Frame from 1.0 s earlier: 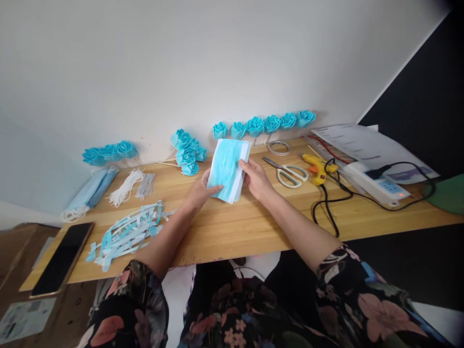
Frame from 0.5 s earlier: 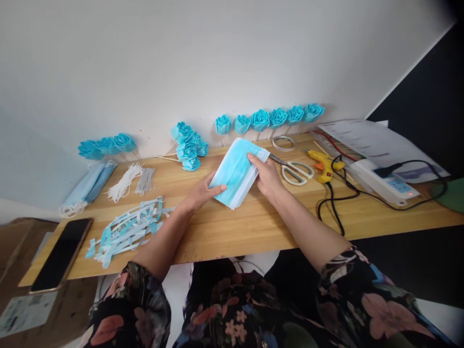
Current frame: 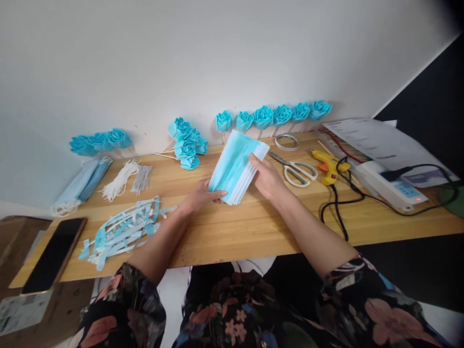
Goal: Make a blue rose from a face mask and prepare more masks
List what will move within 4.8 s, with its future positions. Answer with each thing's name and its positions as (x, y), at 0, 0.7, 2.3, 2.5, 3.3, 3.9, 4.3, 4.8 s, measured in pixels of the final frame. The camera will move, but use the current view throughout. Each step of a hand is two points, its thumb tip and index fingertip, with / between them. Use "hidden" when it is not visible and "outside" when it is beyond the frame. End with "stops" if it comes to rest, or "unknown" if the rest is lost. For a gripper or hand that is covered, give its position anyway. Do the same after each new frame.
stack of blue and white trimmed face masks: (237, 167) (222, 169) (220, 168) (216, 167) (218, 167) (223, 169) (228, 162) (222, 162)
left hand: (231, 194)/(221, 191) (227, 180)/(221, 170) (220, 178)/(217, 180) (221, 177)/(218, 173) (225, 180)/(221, 174) (225, 179)/(223, 174) (219, 175)/(216, 167) (222, 177)/(217, 168)
right hand: (247, 153)/(240, 155) (227, 181)/(226, 169) unknown

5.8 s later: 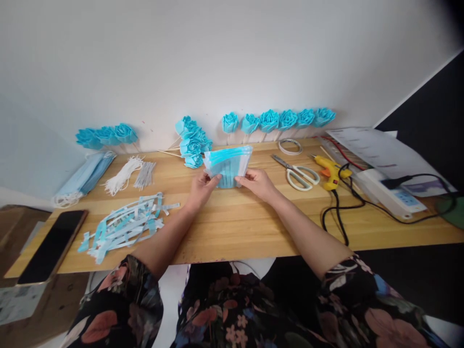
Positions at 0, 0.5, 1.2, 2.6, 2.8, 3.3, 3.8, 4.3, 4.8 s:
stack of blue and white trimmed face masks: (228, 165) (226, 164) (230, 167) (229, 165) (231, 169) (250, 157) (231, 163) stops
left hand: (223, 174)/(221, 173) (222, 173)/(221, 172) (221, 173)/(224, 173) (227, 180)/(224, 178) (228, 181)/(223, 172) (209, 167)/(216, 163) (222, 176)/(219, 172) (222, 175)/(217, 177) (222, 174)/(217, 176)

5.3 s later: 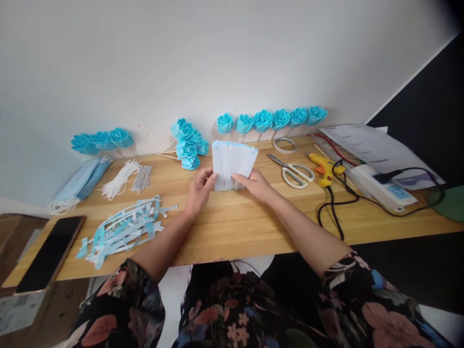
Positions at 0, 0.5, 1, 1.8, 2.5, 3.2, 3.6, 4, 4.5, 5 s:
stack of blue and white trimmed face masks: (233, 164) (228, 161) (235, 164) (232, 165) (236, 164) (236, 167) (230, 166) (237, 183) (224, 177) (227, 175)
left hand: (216, 174)/(216, 173) (214, 171)/(214, 165) (222, 178)/(217, 179) (216, 172)/(222, 172) (222, 179)/(216, 180) (222, 178)/(218, 179) (223, 182)/(220, 179) (212, 167)/(225, 181) (222, 178)/(220, 168) (219, 176)/(215, 171)
right hand: (232, 175)/(230, 178) (231, 178)/(230, 182) (230, 180)/(229, 178) (232, 176)/(231, 175) (231, 177)/(230, 177) (232, 178)/(230, 179) (229, 179)/(229, 182) (236, 175)/(227, 171) (243, 159)/(231, 156) (228, 177)/(236, 186)

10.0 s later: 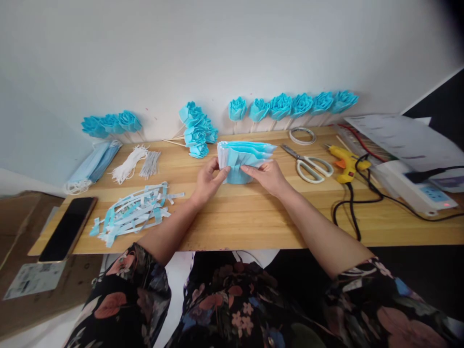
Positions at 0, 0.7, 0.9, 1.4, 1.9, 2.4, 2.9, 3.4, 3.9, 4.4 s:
stack of blue and white trimmed face masks: (244, 159) (244, 159) (241, 159) (245, 156) (241, 159) (242, 159) (239, 155) (242, 157) (248, 151) (243, 156)
left hand: (230, 166)/(228, 166) (232, 168)/(230, 163) (234, 169)/(231, 164) (212, 155)/(226, 158) (213, 154)/(228, 160) (228, 164)/(225, 166) (229, 162)/(225, 164) (228, 161)/(225, 162) (214, 153)/(224, 153) (234, 170)/(229, 174)
right hand: (240, 167)/(238, 169) (240, 167)/(237, 166) (239, 169)/(237, 171) (241, 166)/(241, 167) (240, 168)/(241, 171) (242, 166)/(242, 169) (244, 161)/(240, 152) (243, 163)/(244, 169) (247, 159)/(244, 161) (247, 160)/(243, 158)

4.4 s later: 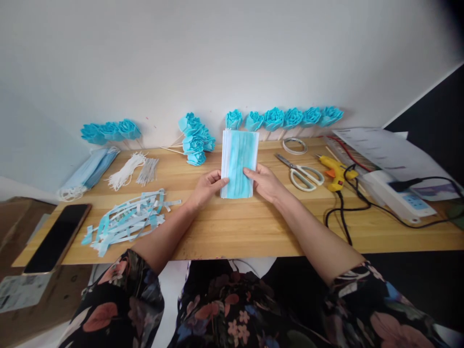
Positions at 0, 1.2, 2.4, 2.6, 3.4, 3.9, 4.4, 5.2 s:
stack of blue and white trimmed face masks: (239, 164) (236, 173) (235, 174) (234, 175) (240, 169) (235, 171) (229, 169) (226, 169)
left hand: (231, 178)/(225, 182) (234, 181)/(230, 184) (233, 189)/(234, 190) (232, 188)/(233, 191) (229, 173)/(227, 173) (223, 167)/(228, 174) (227, 172)/(220, 179) (222, 166)/(209, 150)
right hand: (243, 169)/(239, 166) (241, 170)/(239, 171) (237, 170)/(236, 175) (236, 170)/(235, 174) (237, 169)/(235, 172) (241, 167)/(240, 170) (232, 165)/(233, 169) unknown

